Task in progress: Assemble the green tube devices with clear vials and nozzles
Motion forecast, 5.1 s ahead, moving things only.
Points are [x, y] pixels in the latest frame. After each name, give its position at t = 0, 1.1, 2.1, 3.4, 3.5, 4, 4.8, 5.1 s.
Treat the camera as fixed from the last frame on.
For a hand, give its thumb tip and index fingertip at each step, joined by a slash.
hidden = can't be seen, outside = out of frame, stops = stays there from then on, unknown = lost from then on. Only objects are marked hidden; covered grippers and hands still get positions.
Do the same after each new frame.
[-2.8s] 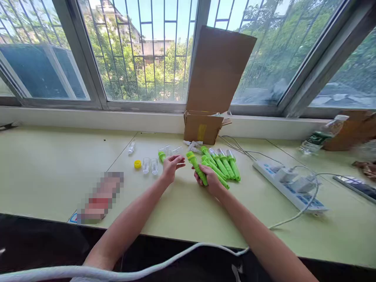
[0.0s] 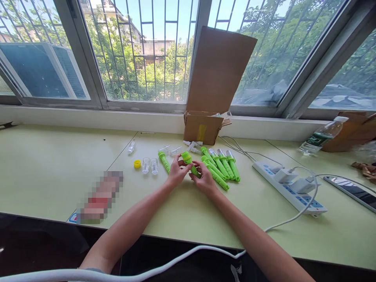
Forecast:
green tube handle: [191, 164] [181, 166] [181, 165] [181, 162] [181, 162] [186, 163] [187, 166] [187, 167]
white nozzle insert: hidden hidden [192, 147] [192, 150] [195, 151] [199, 159] stops
left hand: [194, 165]/[187, 156] [189, 162]/[186, 159] [188, 162]/[185, 158] [188, 161]/[181, 155] [188, 160]/[182, 155] [191, 166]/[186, 159] [190, 170]/[189, 163] [190, 171]/[190, 164]
right hand: [190, 174]/[191, 162] [194, 164]/[192, 156] [193, 152]/[193, 144] [193, 153]/[195, 151] [196, 154]/[197, 152] [205, 155]/[203, 157] stops

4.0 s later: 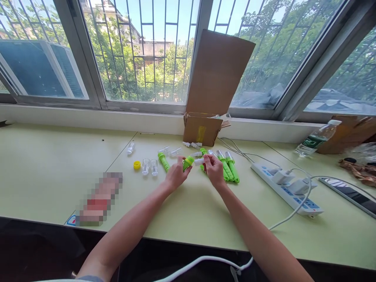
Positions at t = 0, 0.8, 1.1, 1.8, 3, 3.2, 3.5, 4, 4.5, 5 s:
white nozzle insert: [199, 161] [200, 162] [200, 162] [196, 165] [192, 153] [191, 151] [191, 150] [191, 150] [194, 152] [195, 155]
clear vial: [175, 151] [175, 151] [175, 151] [175, 151] [175, 151] [175, 151] [173, 153] [186, 149] [204, 142] [201, 150]
right hand: [205, 156]/[203, 158] [207, 157]/[203, 157] [205, 158]/[201, 157] [200, 161]/[198, 165] [189, 161]/[188, 159] [177, 160]/[174, 154] [173, 160]/[171, 156] [178, 155]/[177, 153] [210, 138]/[210, 134] [202, 150]/[204, 146]

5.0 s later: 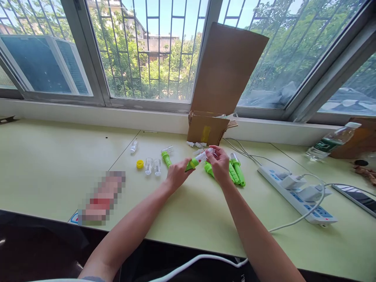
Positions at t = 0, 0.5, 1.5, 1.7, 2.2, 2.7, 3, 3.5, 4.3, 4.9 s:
green tube handle: [190, 165] [189, 166] [189, 165] [187, 164] [189, 166] [187, 166] [189, 167] [182, 163] stops
white nozzle insert: [200, 157] [199, 158] [199, 162] [199, 162] [200, 164] [199, 164] [201, 167] [196, 162] [197, 166] [194, 164]
clear vial: [207, 153] [203, 157] [203, 162] [202, 161] [203, 163] [202, 165] [204, 168] [200, 163] [200, 169] [197, 166]
left hand: [194, 170]/[191, 161] [193, 170]/[189, 162] [189, 169]/[189, 161] [187, 168]/[188, 160] [188, 169]/[190, 162] [186, 169]/[188, 162] [188, 170]/[190, 163] [183, 167]/[179, 165] [179, 165]/[179, 165] [178, 167]/[175, 166]
right hand: [207, 151]/[210, 147] [204, 157]/[202, 150] [205, 157]/[203, 159] [205, 159]/[202, 155] [205, 157]/[204, 159] [204, 165]/[203, 159] [205, 163]/[206, 171] [199, 168]/[200, 158] [202, 163]/[204, 175] [199, 171]/[195, 159]

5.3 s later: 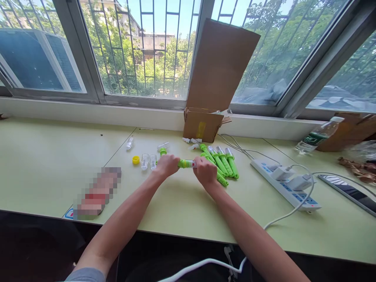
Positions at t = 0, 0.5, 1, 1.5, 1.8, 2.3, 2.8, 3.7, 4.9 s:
clear vial: [193, 164] [194, 167] [192, 164] [193, 163] [194, 162] [192, 164] [194, 164] [191, 158] [192, 156]
right hand: [196, 163]/[197, 164] [194, 168]/[195, 168] [196, 163]/[194, 164] [196, 164]/[195, 165] [196, 158]/[196, 160] [196, 165]/[195, 166] [197, 165]/[196, 166] [196, 157]/[194, 158] [198, 155]/[196, 155]

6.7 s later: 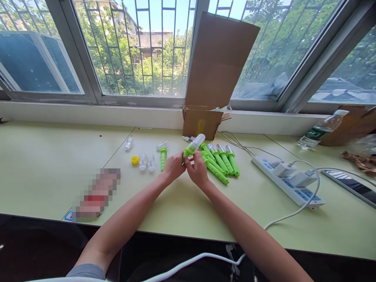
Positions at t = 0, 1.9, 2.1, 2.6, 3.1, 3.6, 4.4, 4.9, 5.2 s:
green tube handle: [187, 154] [204, 155] [204, 155] [205, 155] [203, 154] [200, 157] [201, 156] [203, 157] [200, 158]
green tube handle: [217, 173] [217, 173] [217, 173] [217, 173] [217, 173] [217, 173] [198, 167] [196, 167] [195, 169]
green tube handle: [214, 164] hidden hidden hidden hidden hidden [202, 166] [200, 163] [197, 164]
left hand: [186, 160]/[184, 158] [191, 171]/[188, 165] [190, 171]/[188, 165] [191, 171]/[188, 166] [190, 172]/[189, 165] [191, 172]/[193, 162] [189, 170]/[190, 161] [188, 168]/[188, 158] [187, 166]/[187, 156]
right hand: [185, 158]/[187, 157] [202, 151]/[203, 152] [201, 152]/[202, 153] [202, 151]/[203, 152] [200, 152]/[201, 154] [197, 153]/[198, 155] [198, 153]/[199, 154] [201, 151]/[201, 154] [196, 152]/[197, 155]

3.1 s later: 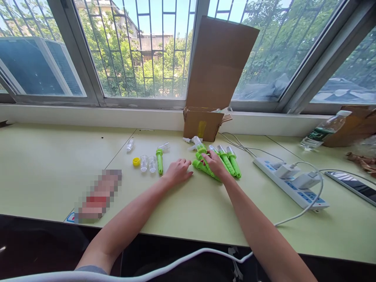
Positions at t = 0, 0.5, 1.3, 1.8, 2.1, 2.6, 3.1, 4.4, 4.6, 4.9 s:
green tube handle: [204, 156] [201, 159] [203, 158] [205, 158] [201, 159] [211, 158] [209, 159] [218, 165] [221, 167] [221, 167]
white nozzle insert: [197, 143] [195, 142] [196, 143] [199, 142] [195, 141] [207, 144] [204, 151] [206, 149] stops
clear vial: [196, 141] [195, 141] [195, 141] [199, 140] [195, 140] [206, 142] [203, 149] stops
green tube handle: [206, 170] [206, 170] [199, 169] [198, 168] [196, 171] stops
left hand: [192, 173]/[190, 167] [192, 174]/[194, 163] [190, 171]/[191, 163] [189, 169]/[189, 160] stops
right hand: [202, 154]/[203, 155] [199, 154]/[199, 156] [199, 154]/[201, 156] [202, 152]/[202, 155] [198, 153]/[198, 156] [208, 157]/[211, 155] [209, 163]/[210, 159] [200, 157]/[201, 155] [197, 158]/[198, 156] [201, 156]/[203, 153]

